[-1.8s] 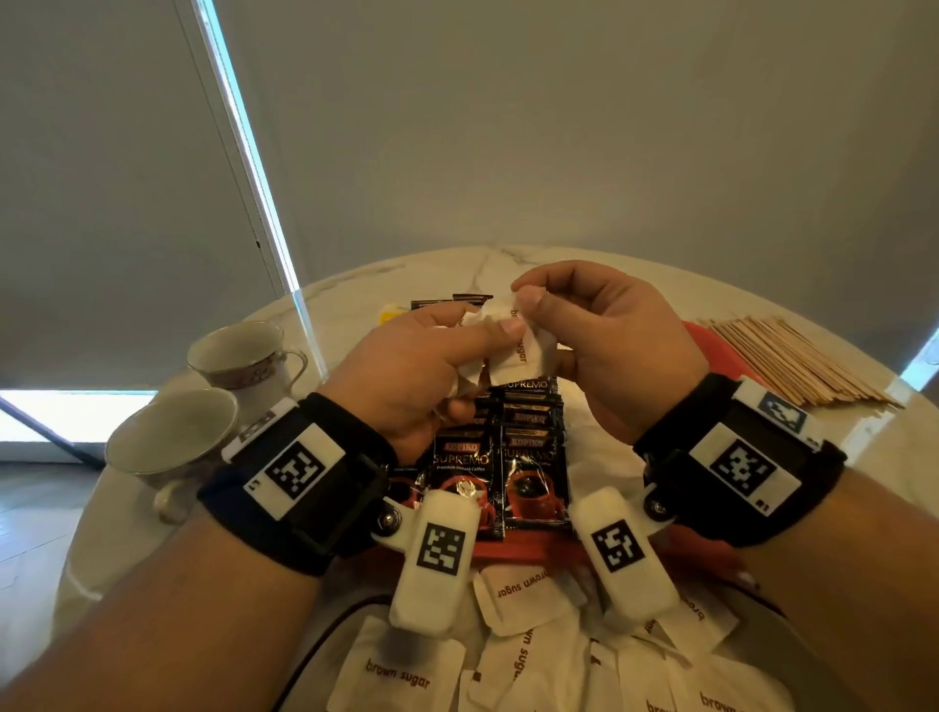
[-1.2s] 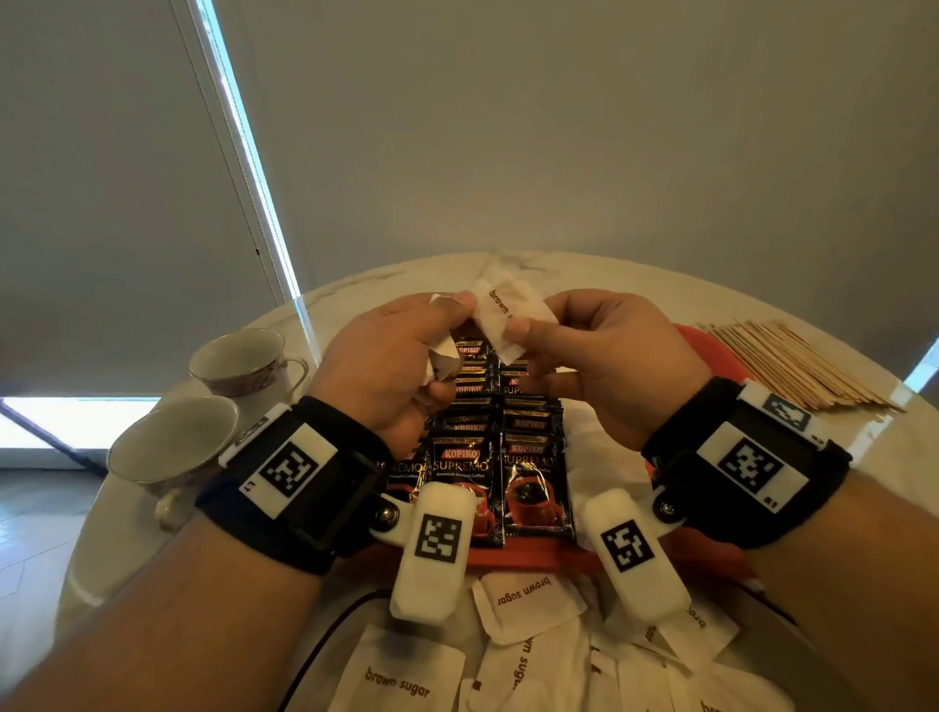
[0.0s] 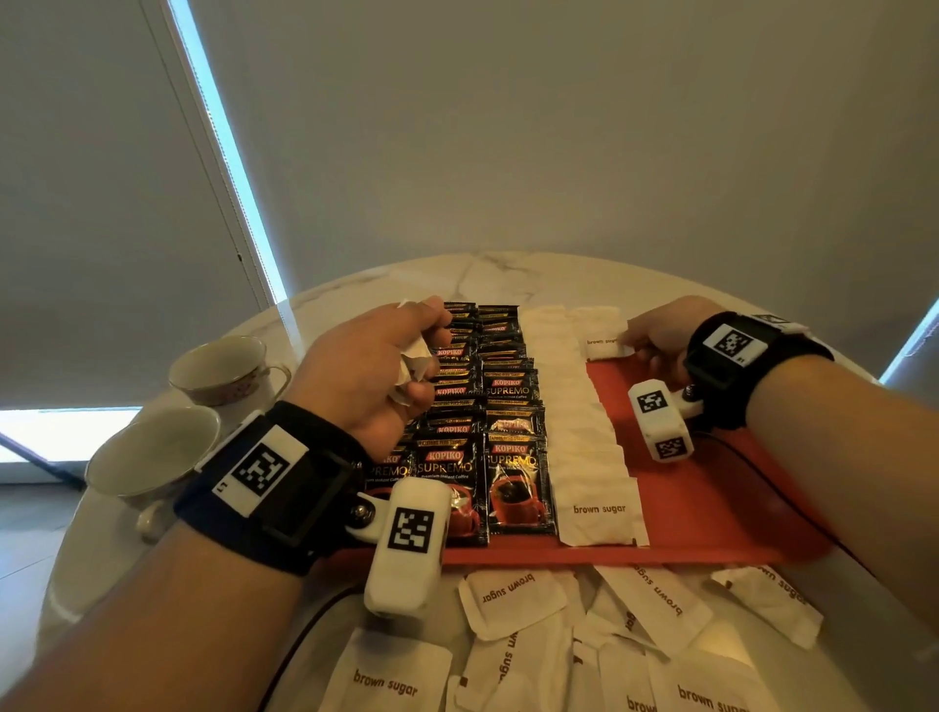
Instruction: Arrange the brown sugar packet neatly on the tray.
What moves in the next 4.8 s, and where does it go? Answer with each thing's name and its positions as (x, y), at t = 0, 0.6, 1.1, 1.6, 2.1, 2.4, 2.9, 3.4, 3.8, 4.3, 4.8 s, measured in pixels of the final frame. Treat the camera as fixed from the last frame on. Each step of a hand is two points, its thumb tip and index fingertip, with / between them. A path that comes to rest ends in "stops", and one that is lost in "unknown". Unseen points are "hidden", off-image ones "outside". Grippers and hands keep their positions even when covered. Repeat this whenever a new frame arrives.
small bunch of brown sugar packets: (415, 358) (419, 360) (420, 353) (440, 382) (426, 374) (417, 370) (404, 362) (407, 358) (410, 363) (422, 347) (425, 378)
brown sugar packet: hidden hidden hidden (467, 334) (494, 342) (480, 333) (582, 261) (607, 350) (606, 354) (600, 352) hidden
left hand: (436, 304)/(444, 321) (441, 306)/(445, 322) (420, 323)/(442, 328) (495, 333)/(502, 339) (474, 348)/(477, 355) (454, 311)/(462, 314) (438, 301)/(432, 310) (405, 364)/(403, 326) (410, 369)/(399, 327) (428, 367)/(424, 319) (469, 333)/(452, 301)
right hand: (622, 346)/(627, 350) (614, 354)/(607, 359) (486, 332)/(488, 328) (483, 365)/(476, 335) (509, 313)/(512, 334) (502, 327)/(506, 326) (606, 276)/(612, 259) (633, 359)/(628, 356) (627, 357)/(626, 351) (605, 361)/(598, 361) (469, 332)/(474, 340)

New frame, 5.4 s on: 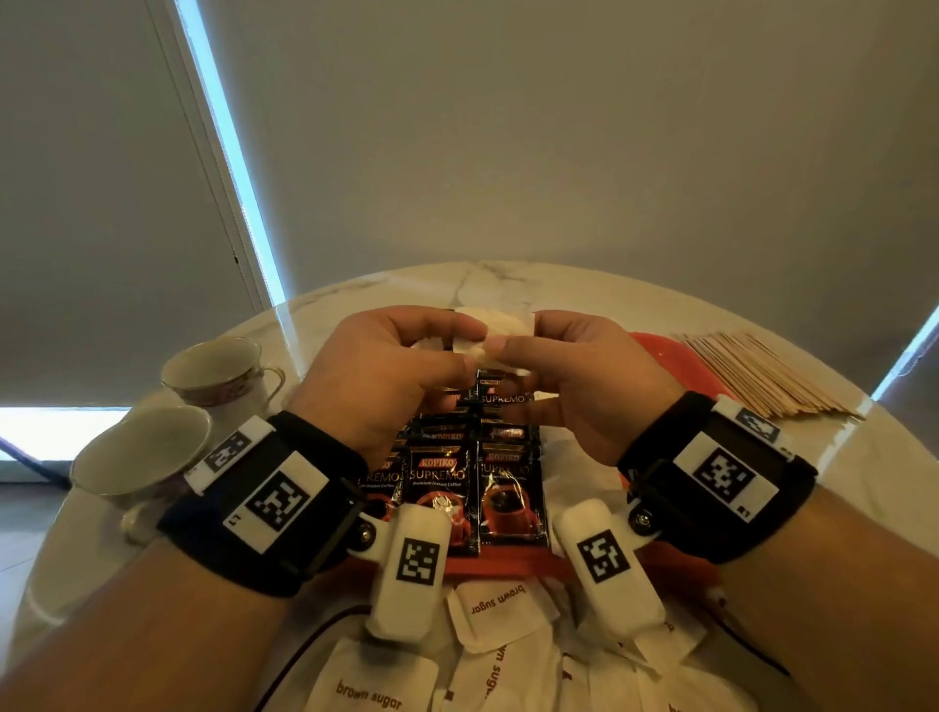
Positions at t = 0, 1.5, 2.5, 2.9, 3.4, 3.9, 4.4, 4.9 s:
brown sugar packet: (496, 333) (607, 365) hidden hidden hidden hidden (607, 360) (607, 360)
brown sugar packet: hidden (417, 354) (443, 333) (493, 350) (494, 339) (490, 336) (605, 306) (610, 376)
left hand: (473, 366)/(482, 337) (415, 377)/(424, 308) (436, 308)/(463, 279) (469, 338)/(477, 337) (459, 342)/(481, 327) (470, 352)/(484, 307) (468, 360)/(477, 319) (449, 353)/(461, 320)
right hand: (489, 348)/(486, 345) (635, 379)/(632, 375) (450, 343)/(454, 367) (508, 318)/(499, 328) (488, 350)/(489, 352) (517, 338)/(529, 360) (620, 313)/(631, 305) (625, 371)/(627, 374)

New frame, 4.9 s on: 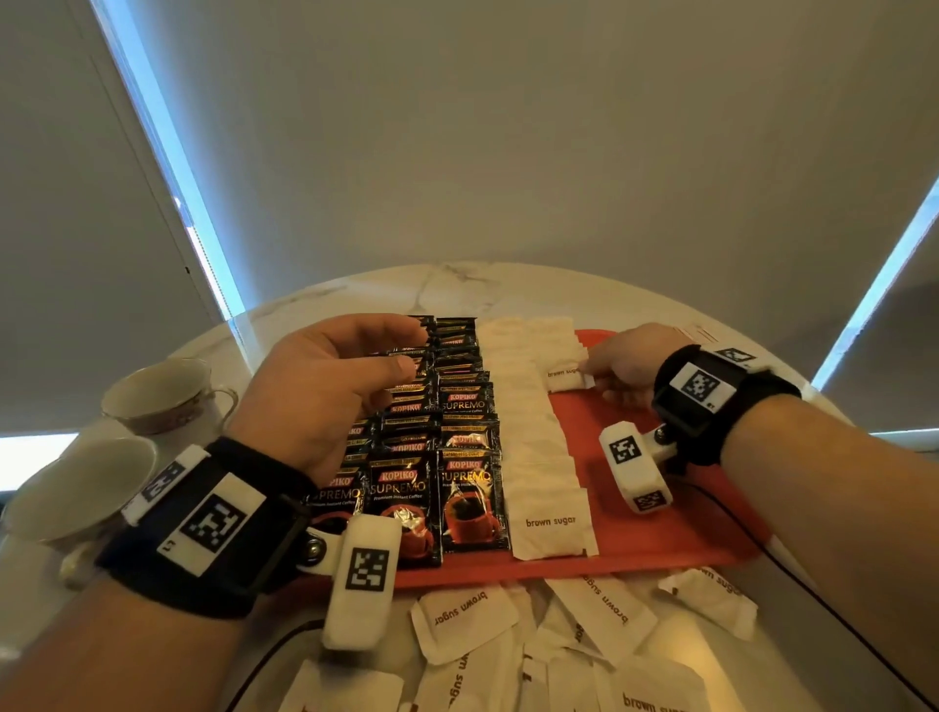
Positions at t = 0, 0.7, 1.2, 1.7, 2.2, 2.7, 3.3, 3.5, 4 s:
large bunch of brown sugar packets: (516, 653) (516, 653) (516, 653) (516, 653) (499, 603) (486, 613) (463, 610) (437, 625) (438, 564)
left hand: (404, 365)/(414, 332) (397, 363)/(404, 325) (389, 361)/(396, 320) (407, 335)/(408, 316) outside outside/(473, 642) outside/(430, 628) outside/(393, 711) (398, 691)/(403, 613)
right hand: (582, 369)/(585, 371) (601, 284)/(599, 303) (594, 270)/(584, 290) (576, 343)/(577, 350) outside/(582, 602) outside/(536, 661) outside/(481, 627) outside/(404, 661) (493, 643)/(462, 582)

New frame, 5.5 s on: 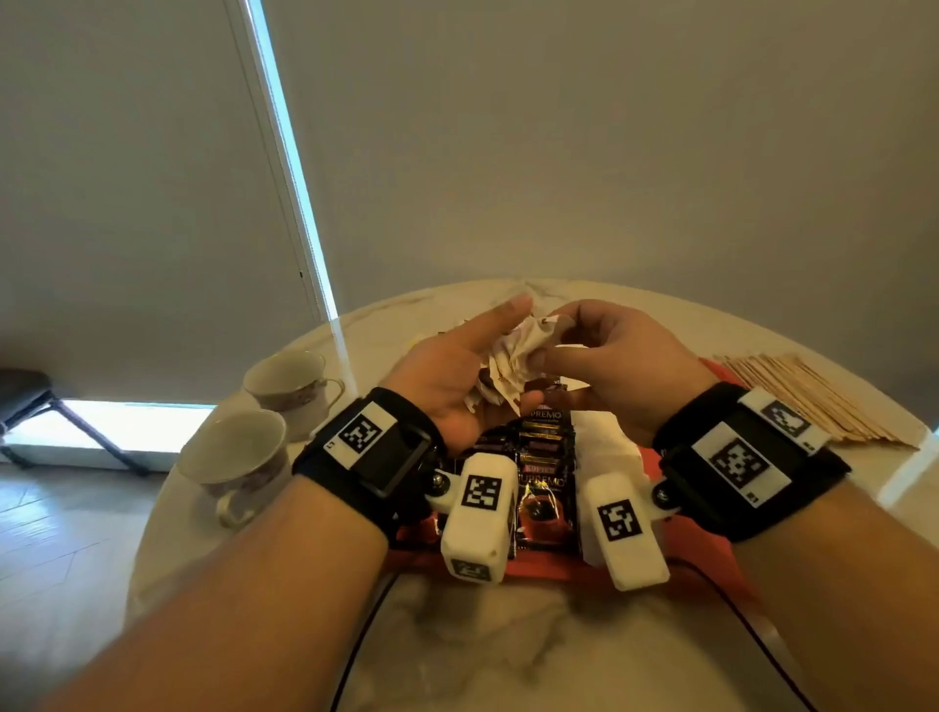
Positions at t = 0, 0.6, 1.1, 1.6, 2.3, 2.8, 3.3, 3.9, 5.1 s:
large bunch of brown sugar packets: (516, 360) (512, 364) (513, 365) (458, 321) (499, 328) (493, 340) (474, 342) (475, 346) (522, 384)
brown sugar packet: hidden hidden hidden (500, 346) (569, 354) (569, 353) (675, 414) (660, 424) hidden
left hand: (535, 309)/(541, 338) (509, 339)/(521, 349) (533, 380)/(542, 356) (482, 341)/(469, 301) (534, 345)/(540, 333) (539, 359)/(538, 321) (509, 336)/(507, 320) (512, 341)/(509, 328) (548, 372)/(549, 359)
right hand: (529, 362)/(535, 340) (567, 341)/(562, 339) (550, 365)/(554, 335) (543, 566)/(528, 556) (583, 366)/(578, 357) (589, 333)/(598, 337) (702, 410)/(691, 402) (684, 409)/(681, 406) (560, 353)/(555, 360)

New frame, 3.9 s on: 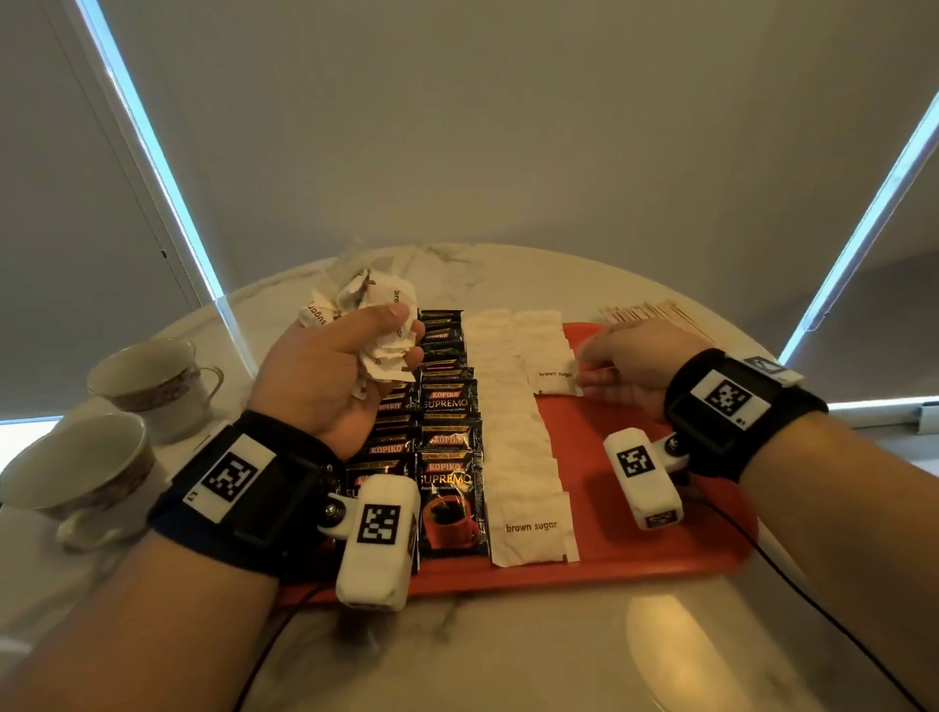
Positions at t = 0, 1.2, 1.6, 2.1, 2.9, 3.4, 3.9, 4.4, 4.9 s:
large bunch of brown sugar packets: (367, 316) (418, 350) (398, 336) (385, 331) (382, 331) (390, 335) (401, 341) (401, 338) (353, 300)
brown sugar packet: hidden hidden (441, 320) (515, 297) (560, 385) stops
brown sugar packet: hidden hidden hidden (423, 334) (421, 336) (429, 341) (466, 332) (472, 347) (426, 317)
left hand: (401, 307)/(399, 294) (439, 335)/(442, 322) (441, 325)/(445, 314) (411, 325)/(414, 317) (408, 325)/(404, 318) (408, 317)/(409, 313) (438, 343)/(437, 322) (444, 326)/(451, 331) (403, 324)/(400, 291)
right hand: (578, 359)/(576, 357) (451, 315)/(448, 322) (461, 321)/(461, 317) (532, 295)/(531, 286) (587, 354)/(584, 342) (564, 299)/(556, 291) (470, 310)/(461, 318) (465, 321)/(459, 300) (479, 339)/(471, 342)

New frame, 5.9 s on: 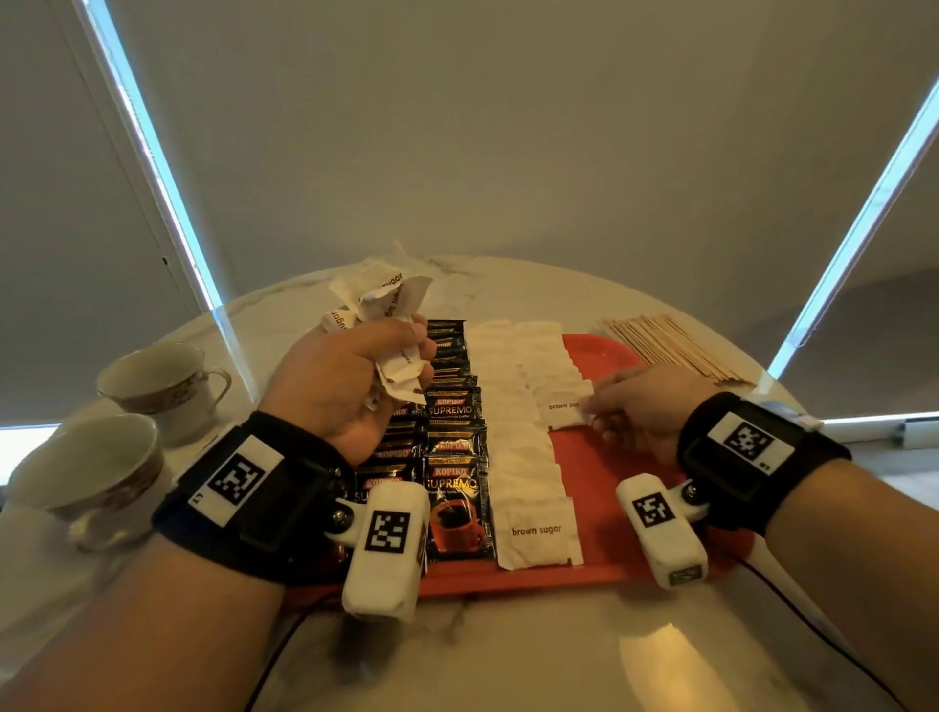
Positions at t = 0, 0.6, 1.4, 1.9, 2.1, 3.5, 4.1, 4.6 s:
large bunch of brown sugar packets: (381, 316) (418, 344) (427, 374) (421, 367) (423, 363) (411, 342) (409, 344) (421, 345)
brown sugar packet: hidden hidden (457, 336) (512, 338) (484, 368) (570, 414) hidden hidden
brown sugar packet: hidden hidden (436, 382) (448, 404) (495, 522) (495, 522) (495, 522) (494, 494)
left hand: (420, 330)/(425, 324) (448, 325)/(458, 341) (439, 310)/(459, 333) (433, 326)/(441, 332) (452, 323)/(462, 347) (447, 320)/(443, 327) (444, 327)/(441, 330) (450, 333)/(448, 335)
right hand: (581, 414)/(582, 407) (540, 329)/(539, 335) (477, 337)/(502, 315) (511, 308)/(512, 304) (477, 338)/(477, 337) (599, 414)/(591, 406) (531, 428)/(535, 433) (493, 459)/(497, 468)

